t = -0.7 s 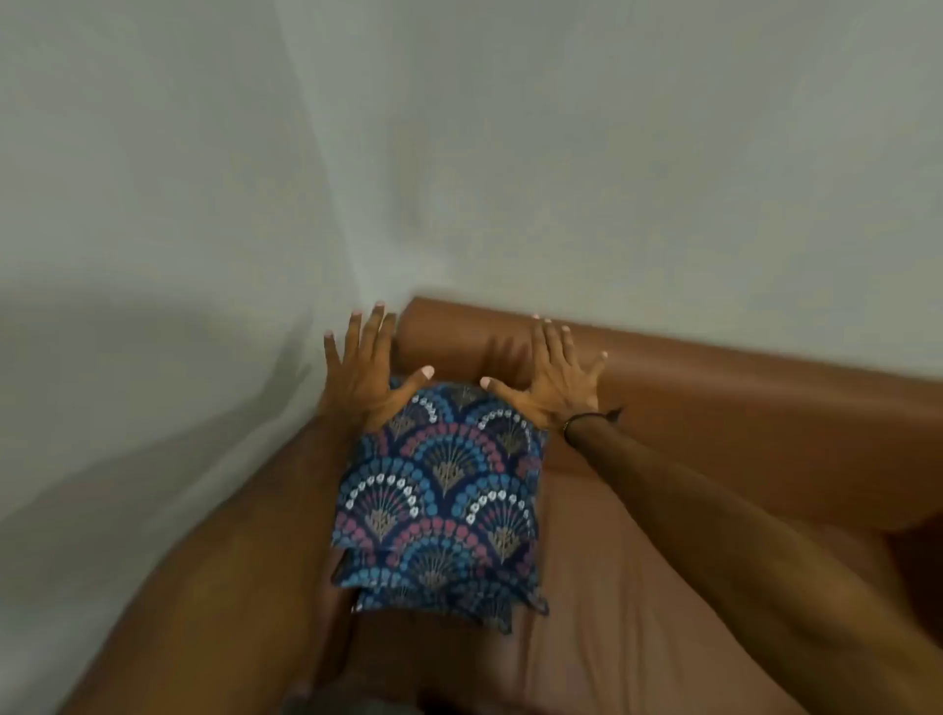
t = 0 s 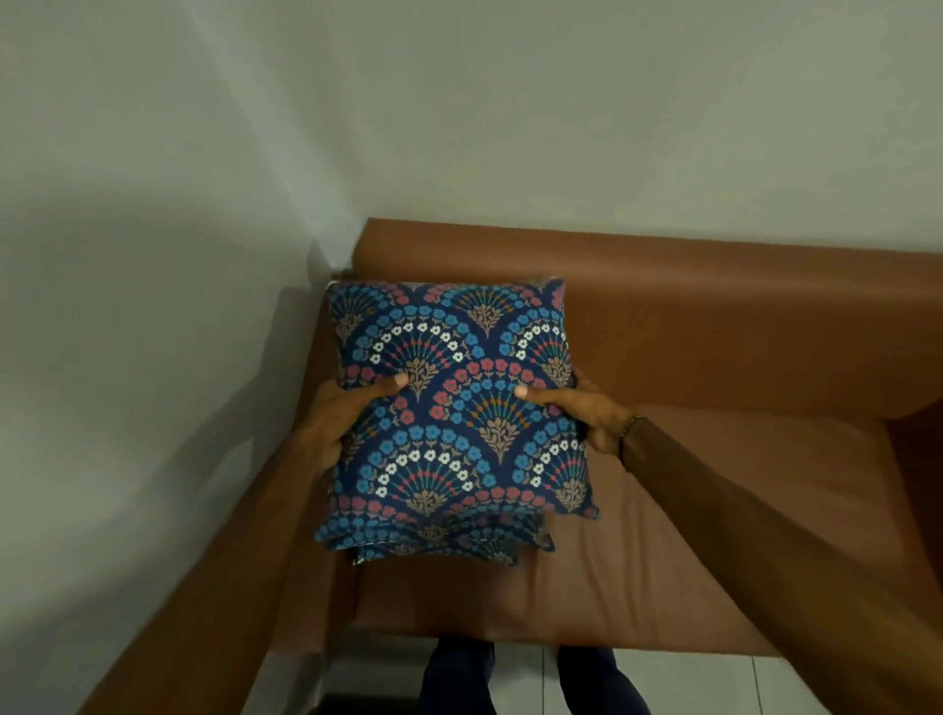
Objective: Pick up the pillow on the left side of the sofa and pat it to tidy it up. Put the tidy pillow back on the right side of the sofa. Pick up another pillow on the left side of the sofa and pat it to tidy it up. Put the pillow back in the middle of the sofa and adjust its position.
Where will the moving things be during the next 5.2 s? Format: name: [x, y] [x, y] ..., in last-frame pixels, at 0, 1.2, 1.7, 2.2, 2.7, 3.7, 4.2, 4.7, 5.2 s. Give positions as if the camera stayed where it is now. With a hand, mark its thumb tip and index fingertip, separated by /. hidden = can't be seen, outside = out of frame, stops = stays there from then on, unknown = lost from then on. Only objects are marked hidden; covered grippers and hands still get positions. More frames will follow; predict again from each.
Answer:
blue patterned pillow: [454, 398] outside [693, 441] stops
blue patterned pillow: [435, 531] [435, 531] [435, 531] [455, 451] [505, 433] [678, 394] stops
blue patterned pillow: [438, 554] [438, 554] [438, 554] [438, 554] [438, 554] [438, 554] [450, 462] [451, 374] [449, 374]
left hand: [420, 381]/[385, 369] [867, 439]/[824, 397] [688, 431]/[649, 401] [450, 406]/[409, 388] [483, 391]/[429, 390] [542, 427]/[507, 406] [437, 446]/[382, 428] [434, 414]/[380, 369] [429, 424]/[373, 392]
right hand: [525, 388]/[549, 367] outside unknown

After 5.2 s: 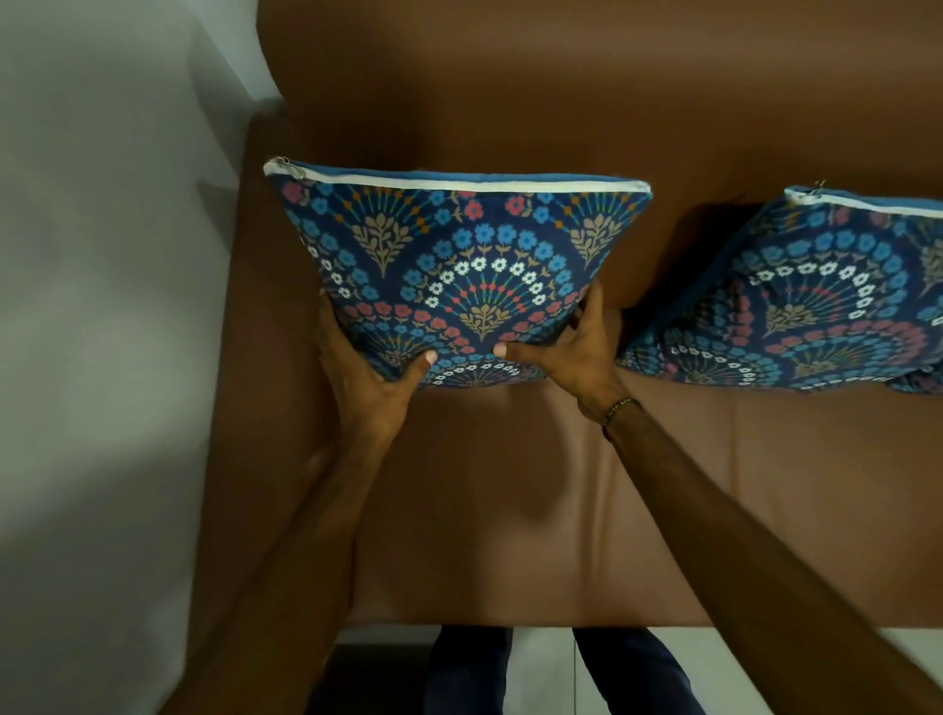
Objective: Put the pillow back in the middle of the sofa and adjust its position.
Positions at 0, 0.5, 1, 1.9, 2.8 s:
blue patterned pillow: [919, 382] [919, 382] [919, 382] [919, 382] outside
blue patterned pillow: [807, 295] [807, 295] [770, 284] [725, 287] [725, 287]
blue patterned pillow: [460, 276] [400, 285] [400, 285] [400, 285] hidden
left hand: [434, 360]/[337, 310] [699, 380]/[640, 326] [786, 347]/[705, 278] outside outside
right hand: [505, 354]/[565, 279] [785, 394]/[842, 391] [910, 355]/outside outside outside

